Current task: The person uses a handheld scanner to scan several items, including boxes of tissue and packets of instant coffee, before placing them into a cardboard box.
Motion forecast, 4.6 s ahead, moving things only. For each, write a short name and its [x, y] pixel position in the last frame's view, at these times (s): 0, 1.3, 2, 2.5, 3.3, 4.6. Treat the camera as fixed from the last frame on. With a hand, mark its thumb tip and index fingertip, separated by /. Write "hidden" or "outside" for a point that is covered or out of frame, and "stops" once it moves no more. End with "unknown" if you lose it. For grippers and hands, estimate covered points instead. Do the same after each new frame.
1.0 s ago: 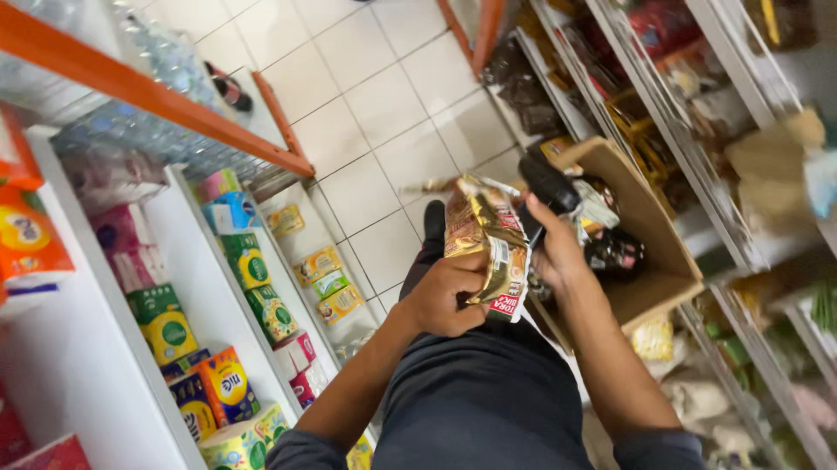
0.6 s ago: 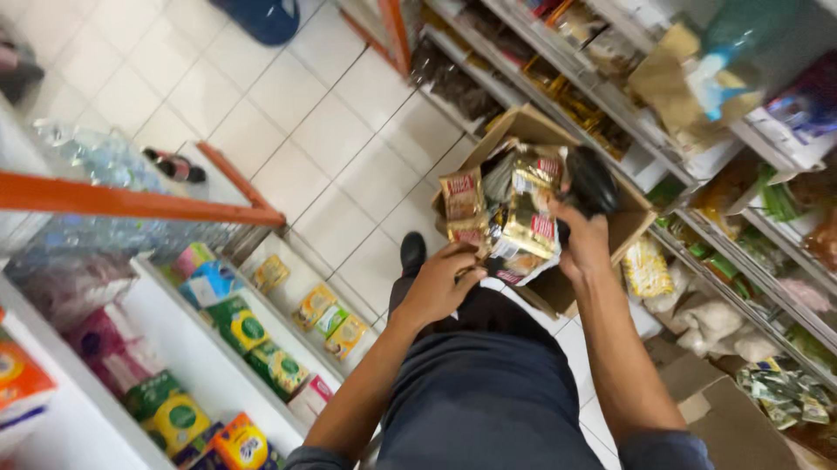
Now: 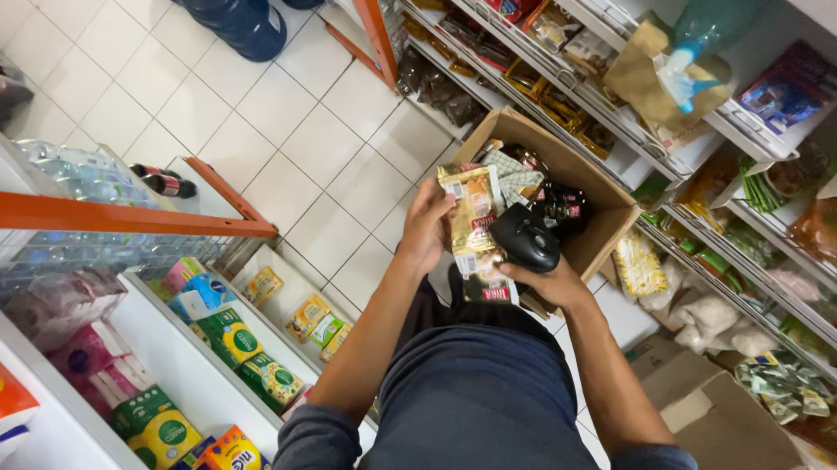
black handheld barcode scanner: [526, 238] [530, 245] [543, 226] [543, 212] [518, 253] [540, 208]
strip of gold Torabika coffee sachets: [476, 228] [497, 205] [478, 205] [486, 231] [493, 214] [479, 225]
left hand: [451, 196]/[452, 174] [486, 225]/[487, 213] [464, 204]/[470, 195] [478, 250]/[477, 214] [474, 213]/[481, 221] [482, 242]/[477, 224]
right hand: [504, 271]/[509, 237] [545, 283]/[534, 239] [513, 245]/[522, 228] [508, 226]/[517, 215] [548, 280]/[534, 243] [506, 223]/[514, 206]

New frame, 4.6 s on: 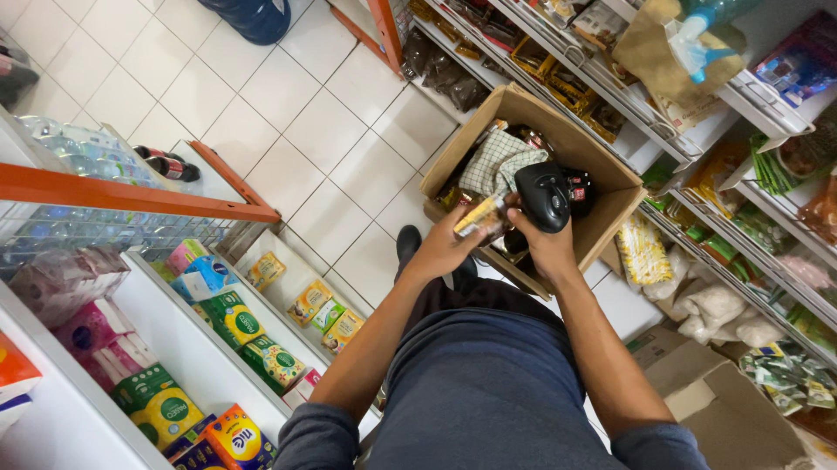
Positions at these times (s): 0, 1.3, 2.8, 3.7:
black handheld barcode scanner: [543, 197] [536, 202] [530, 217] [512, 200]
strip of gold Torabika coffee sachets: [481, 215] [484, 214] [458, 197] [464, 194]
left hand: [484, 232]/[480, 214] [462, 198]/[479, 203] [413, 192]/[441, 195] [441, 204]/[478, 208]
right hand: [508, 213]/[516, 195] [508, 223]/[516, 198] [501, 231]/[504, 224] [485, 222]/[495, 205]

